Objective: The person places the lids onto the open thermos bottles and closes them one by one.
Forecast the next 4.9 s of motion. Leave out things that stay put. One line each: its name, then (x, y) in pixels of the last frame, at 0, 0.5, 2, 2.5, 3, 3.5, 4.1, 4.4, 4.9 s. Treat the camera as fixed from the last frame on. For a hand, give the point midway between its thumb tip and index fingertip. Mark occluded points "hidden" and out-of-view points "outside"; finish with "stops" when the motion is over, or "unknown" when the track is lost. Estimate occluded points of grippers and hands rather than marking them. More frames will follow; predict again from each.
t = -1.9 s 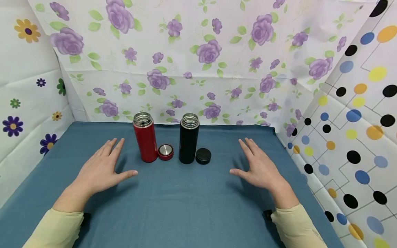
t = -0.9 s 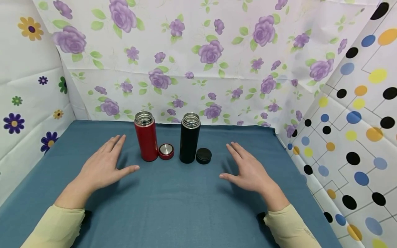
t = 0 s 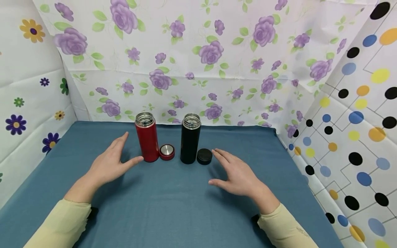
left hand: (135, 144) (137, 140) (139, 131) (139, 130) (144, 131) (144, 131) stops
right hand: (208, 165) (201, 167) (177, 168) (168, 166) (163, 160) (160, 158) (158, 155) stops

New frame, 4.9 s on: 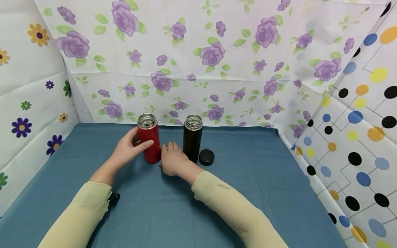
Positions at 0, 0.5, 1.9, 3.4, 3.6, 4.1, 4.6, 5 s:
red thermos bottle: (150, 139) (150, 139) (150, 140) (148, 143) (147, 144) (148, 149) (153, 153) (161, 158)
red lid with silver top: hidden hidden hidden hidden (163, 162) (166, 166) (174, 169) (182, 171)
left hand: (149, 133) (151, 134) (151, 136) (148, 139) (148, 140) (149, 144) (154, 149) (161, 155)
right hand: (160, 153) (163, 152) (162, 152) (161, 158) (161, 159) (162, 164) (169, 167) (176, 168)

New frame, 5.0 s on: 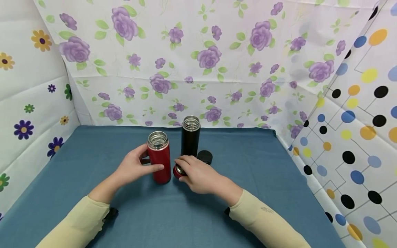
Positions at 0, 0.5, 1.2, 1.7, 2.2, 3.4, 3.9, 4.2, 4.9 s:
red thermos bottle: (160, 158) (171, 164) (182, 170) (188, 172) (189, 174) stops
red lid with silver top: (180, 171) (188, 172) (199, 173) (204, 171) (209, 165) (211, 153) (213, 149) (212, 146) (200, 148)
left hand: (160, 156) (171, 162) (183, 166) (187, 168) (189, 169) (188, 171) unknown
right hand: (175, 168) (183, 169) (193, 171) (198, 170) (203, 164) (205, 153) (206, 149) (205, 147) (194, 148)

